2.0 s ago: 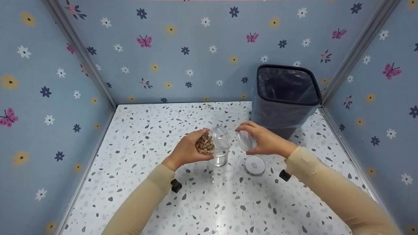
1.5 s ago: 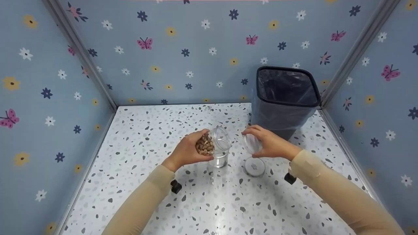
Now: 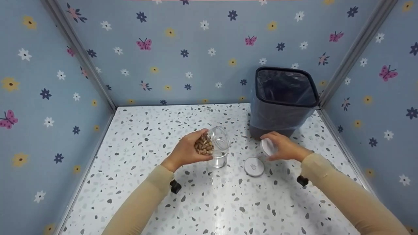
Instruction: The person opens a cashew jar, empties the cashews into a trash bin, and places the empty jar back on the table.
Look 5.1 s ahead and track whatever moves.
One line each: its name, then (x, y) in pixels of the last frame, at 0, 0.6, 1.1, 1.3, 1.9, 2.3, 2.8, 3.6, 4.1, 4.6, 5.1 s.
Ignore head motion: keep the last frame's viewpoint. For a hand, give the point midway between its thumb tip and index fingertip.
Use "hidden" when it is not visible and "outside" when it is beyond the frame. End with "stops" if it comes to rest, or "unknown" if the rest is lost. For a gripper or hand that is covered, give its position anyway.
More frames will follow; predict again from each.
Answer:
round white jar lid: (268, 147) (274, 149) (275, 152) (275, 154) (276, 158) (277, 159) stops
right hand: (259, 146) (265, 146) (268, 149) (268, 150) (269, 154) (269, 156) (269, 155) (272, 148) (274, 144) (274, 139) (276, 132)

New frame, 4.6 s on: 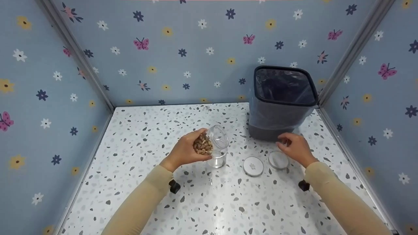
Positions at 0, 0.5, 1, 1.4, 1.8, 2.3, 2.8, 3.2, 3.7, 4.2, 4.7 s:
right hand: (273, 138) (275, 132) (276, 127) (278, 123) (279, 120) (282, 115) (287, 109) (290, 105) (297, 99) (305, 93) (309, 87)

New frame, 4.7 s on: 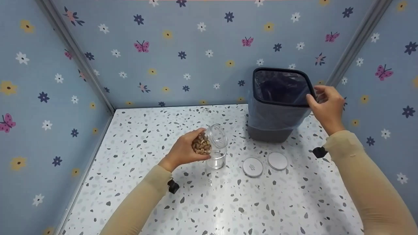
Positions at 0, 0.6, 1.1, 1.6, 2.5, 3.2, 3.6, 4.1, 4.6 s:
clear plastic cashew jar: (210, 140) (210, 140) (210, 140) (210, 140) (210, 138) (215, 131) (216, 125) (217, 119) (218, 114)
cashews: (201, 144) (201, 144) (202, 144) (201, 144) (202, 142) (206, 135) (208, 129) (209, 123) (210, 119)
left hand: (205, 140) (205, 140) (205, 140) (205, 140) (205, 138) (210, 132) (211, 126) (212, 119) (213, 115)
right hand: (306, 88) (307, 82) (306, 78) (305, 82) (306, 87) stops

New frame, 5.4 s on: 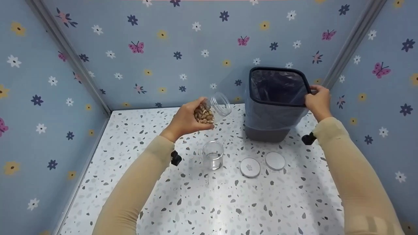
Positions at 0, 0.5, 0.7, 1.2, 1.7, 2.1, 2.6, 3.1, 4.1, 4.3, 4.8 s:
clear plastic cashew jar: (212, 109) (215, 106) (216, 104) (220, 99) (220, 95) (224, 94) (226, 92) (227, 90) (237, 85) (240, 83) (245, 83)
cashews: (204, 114) (206, 111) (208, 110) (211, 105) (212, 101) (215, 99) (218, 98) (219, 95) (229, 88) (231, 86) (237, 86)
left hand: (207, 111) (209, 107) (211, 105) (215, 100) (215, 97) (217, 95) (219, 94) (220, 91) (229, 83) (232, 82) (237, 81)

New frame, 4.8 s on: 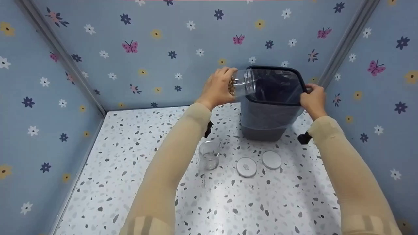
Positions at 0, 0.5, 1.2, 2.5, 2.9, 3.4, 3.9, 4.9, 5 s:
clear plastic cashew jar: (240, 83) (241, 82) (246, 83) (250, 76) (251, 77) stops
cashews: (232, 86) (235, 85) (244, 89) (246, 83) stops
left hand: (232, 81) (233, 79) (238, 78) (239, 71) (241, 71) stops

